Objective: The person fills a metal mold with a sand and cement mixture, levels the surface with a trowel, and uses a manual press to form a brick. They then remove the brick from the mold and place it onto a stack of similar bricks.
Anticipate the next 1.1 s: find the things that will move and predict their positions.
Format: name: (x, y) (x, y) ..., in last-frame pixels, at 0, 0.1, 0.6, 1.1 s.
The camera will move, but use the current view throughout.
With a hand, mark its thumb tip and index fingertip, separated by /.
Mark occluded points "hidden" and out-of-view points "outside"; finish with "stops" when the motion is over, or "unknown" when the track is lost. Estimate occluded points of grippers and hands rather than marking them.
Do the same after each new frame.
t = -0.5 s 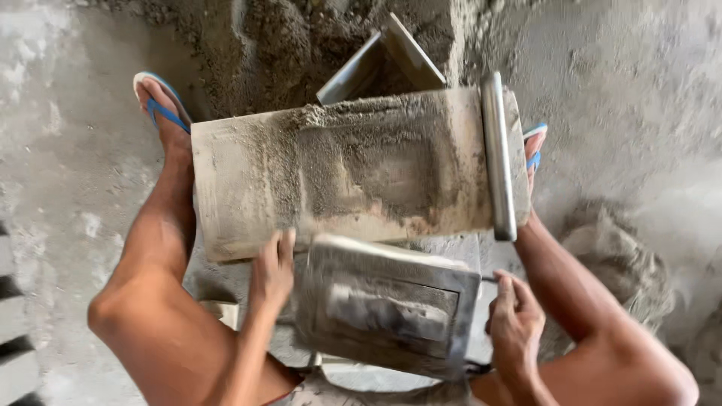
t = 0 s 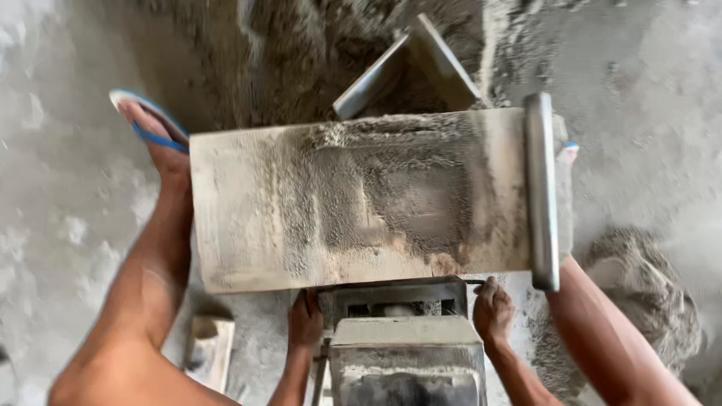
metal brick mold with handles: (395, 310) (398, 309) (410, 312) (410, 312)
metal mold plate with raised center: (408, 381) (408, 381) (408, 381) (427, 363)
left hand: (313, 296)/(321, 305) (317, 294)/(323, 298) (354, 334)/(354, 336) outside/(442, 377)
right hand: (495, 289)/(481, 295) (484, 293)/(481, 291) (553, 373)/(534, 342) outside/(526, 393)

